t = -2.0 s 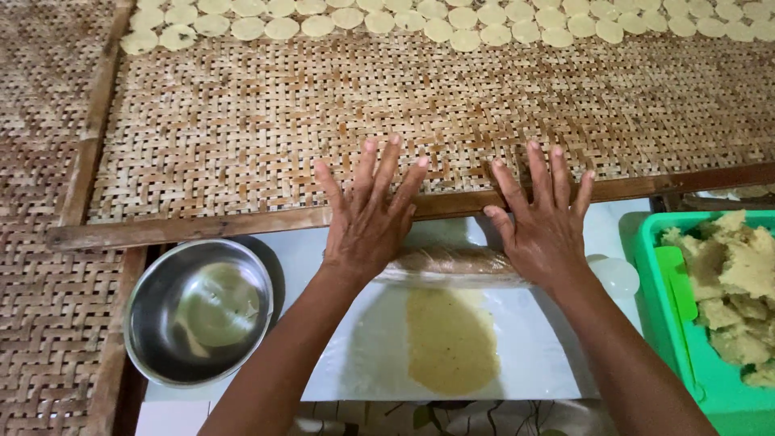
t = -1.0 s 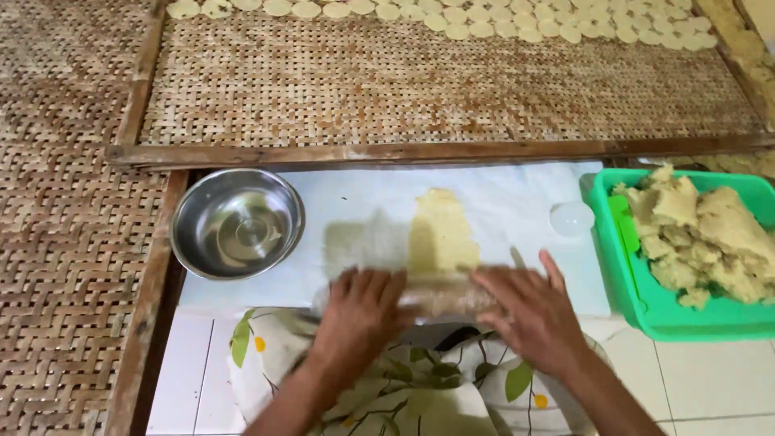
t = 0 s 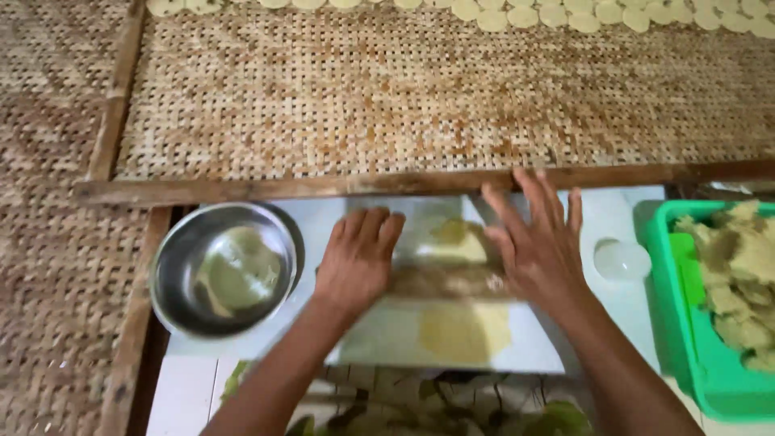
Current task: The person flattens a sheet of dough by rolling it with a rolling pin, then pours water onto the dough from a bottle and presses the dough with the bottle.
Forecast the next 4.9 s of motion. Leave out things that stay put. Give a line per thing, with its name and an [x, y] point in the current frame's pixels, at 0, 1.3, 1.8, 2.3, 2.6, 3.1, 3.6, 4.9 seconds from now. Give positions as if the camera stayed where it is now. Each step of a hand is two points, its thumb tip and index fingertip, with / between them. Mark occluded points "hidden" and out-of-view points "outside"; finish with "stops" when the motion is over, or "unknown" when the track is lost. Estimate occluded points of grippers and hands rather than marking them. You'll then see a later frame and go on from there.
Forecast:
plastic-wrapped wooden rolling pin: [446, 281] [464, 319] [476, 267] [457, 329] [439, 313] [452, 256] [448, 239] [437, 321]
left hand: [383, 248]/[396, 219] [440, 311]/[436, 244] [440, 203]/[454, 154] [416, 358]/[408, 306] [402, 321]/[384, 267] [414, 211]/[417, 161] [422, 203]/[422, 148] [394, 347]/[380, 303]
right hand: [490, 236]/[485, 194] [515, 315]/[522, 289] [526, 219]/[537, 209] [502, 356]/[512, 305] [480, 343]/[485, 295] [489, 224]/[496, 175] [482, 202]/[486, 154] [483, 365]/[483, 308]

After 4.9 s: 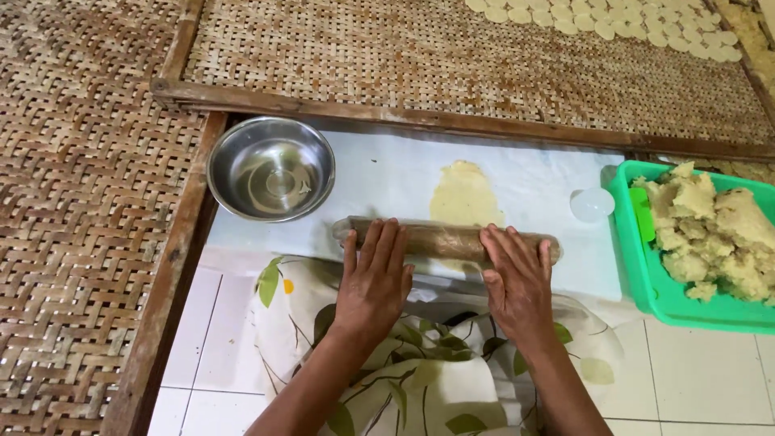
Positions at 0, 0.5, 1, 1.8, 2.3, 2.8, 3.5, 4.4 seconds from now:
plastic-wrapped wooden rolling pin: [447, 241] [441, 233] [445, 261] [466, 265] [475, 237] [481, 216] [464, 252] [477, 184]
left hand: [408, 267]/[400, 227] [419, 215]/[410, 172] [418, 261]/[401, 221] [437, 274]/[443, 224] [442, 216]/[439, 203] [449, 167]/[454, 159] [419, 262]/[410, 222] [446, 141]/[462, 98]
right hand: [484, 270]/[484, 234] [481, 207]/[473, 184] [492, 246]/[488, 216] [497, 304]/[504, 260] [528, 231]/[519, 222] [531, 185]/[531, 189] [501, 277]/[509, 238] [510, 156]/[524, 119]

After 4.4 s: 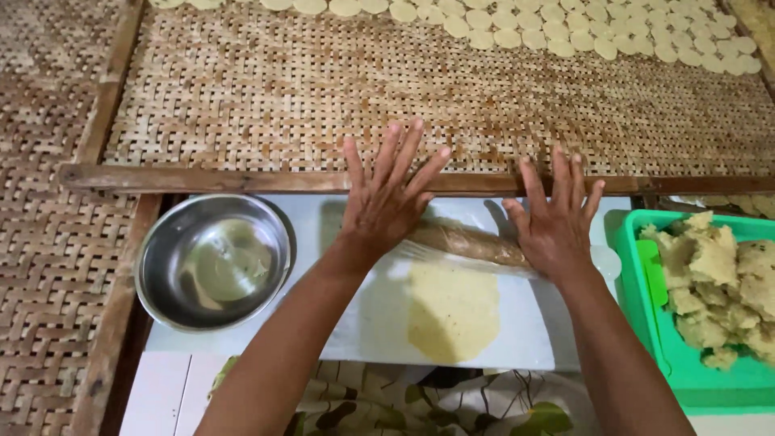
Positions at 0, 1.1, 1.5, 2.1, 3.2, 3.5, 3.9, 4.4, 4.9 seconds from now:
plastic-wrapped wooden rolling pin: [467, 243] [442, 316] [438, 334] [436, 317] [447, 337] [449, 283] [447, 220] [450, 229] [450, 276]
left hand: [429, 193]/[445, 148] [392, 342]/[386, 295] [387, 366]/[381, 319] [400, 294]/[383, 247] [389, 313]/[389, 265] [404, 273]/[397, 228] [418, 179]/[436, 131] [430, 205]/[450, 161] [428, 304]/[418, 246]
right hand: [507, 203]/[523, 159] [483, 327]/[482, 287] [485, 371]/[488, 317] [479, 282]/[470, 244] [482, 371]/[482, 316] [478, 312]/[480, 264] [481, 194]/[493, 147] [475, 207]/[489, 157] [472, 299]/[491, 246]

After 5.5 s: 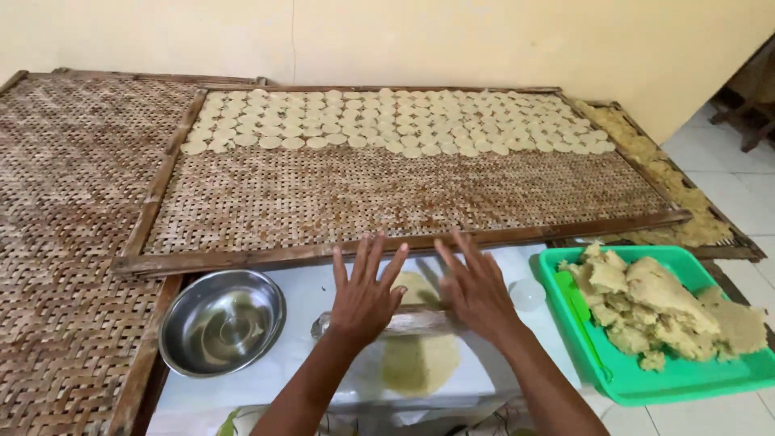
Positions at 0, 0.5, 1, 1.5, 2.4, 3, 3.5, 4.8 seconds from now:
plastic-wrapped wooden rolling pin: [417, 321] [417, 343] [428, 358] [523, 339] [513, 320] stops
small translucent plastic bottle: [527, 294] [527, 294] [527, 294] [527, 294] [531, 286] [409, 291] [400, 294] [402, 292]
left hand: [403, 292]/[398, 247] [412, 345]/[392, 308] [396, 370]/[403, 337] [386, 368]/[390, 362] [385, 349]/[383, 349] [377, 349]/[370, 341] [376, 341]/[374, 340] [377, 343]/[378, 339]
right hand: [444, 279]/[440, 242] [438, 335]/[443, 294] [462, 382]/[450, 340] [540, 374]/[545, 324] [536, 307]/[523, 276] [417, 309]/[400, 278] [407, 309]/[385, 280] [411, 306]/[389, 278]

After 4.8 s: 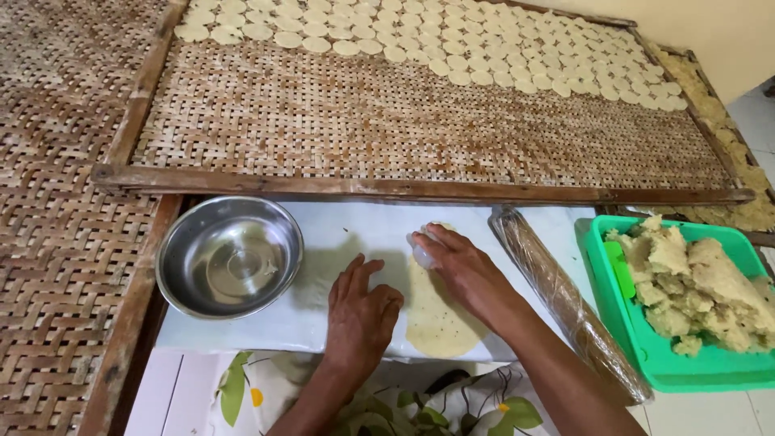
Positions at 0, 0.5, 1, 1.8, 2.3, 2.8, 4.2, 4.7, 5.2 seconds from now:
small translucent plastic bottle: [426, 252] [425, 251] [490, 220] [459, 252] [458, 251] [459, 251] [440, 270] [420, 280] [421, 279]
left hand: [394, 304]/[394, 300] [396, 300]/[391, 296] [391, 295]/[383, 294] [383, 295]/[385, 292] [385, 297]/[387, 293] [388, 301]/[387, 301] [375, 297]/[378, 301] [391, 306]/[374, 299] [394, 308]/[379, 303]
right hand: [434, 268]/[414, 235] [430, 261]/[416, 233] [490, 234]/[490, 197] [466, 266]/[454, 233] [465, 263]/[453, 232] [464, 264]/[453, 233] [446, 287]/[434, 245] [428, 300]/[416, 257] [429, 292]/[411, 254]

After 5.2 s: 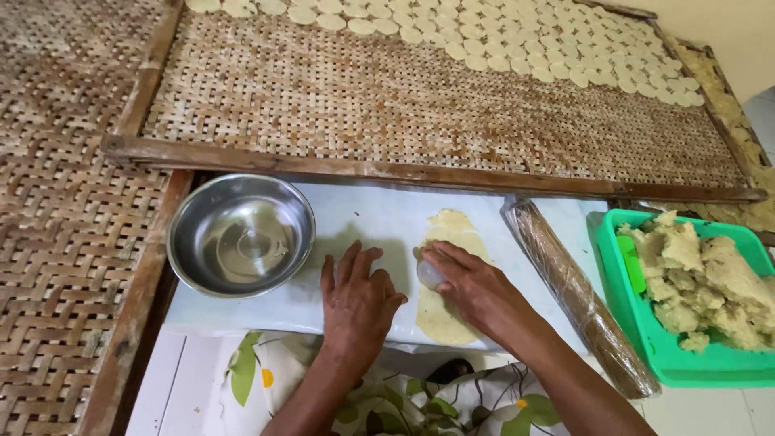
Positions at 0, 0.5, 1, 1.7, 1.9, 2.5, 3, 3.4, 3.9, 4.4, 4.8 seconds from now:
small translucent plastic bottle: [431, 271] [431, 272] [435, 270] [480, 271] [471, 273] [468, 270] [469, 270] [471, 275] [471, 273] [442, 308] [437, 305]
right hand: [438, 285]/[421, 246] [438, 285]/[419, 251] [440, 288]/[424, 251] [486, 291]/[476, 251] [477, 291]/[466, 250] [474, 289]/[463, 248] [473, 290]/[462, 251] [476, 292]/[464, 253] [476, 290]/[466, 249] [448, 325]/[433, 277] [443, 325]/[426, 281]

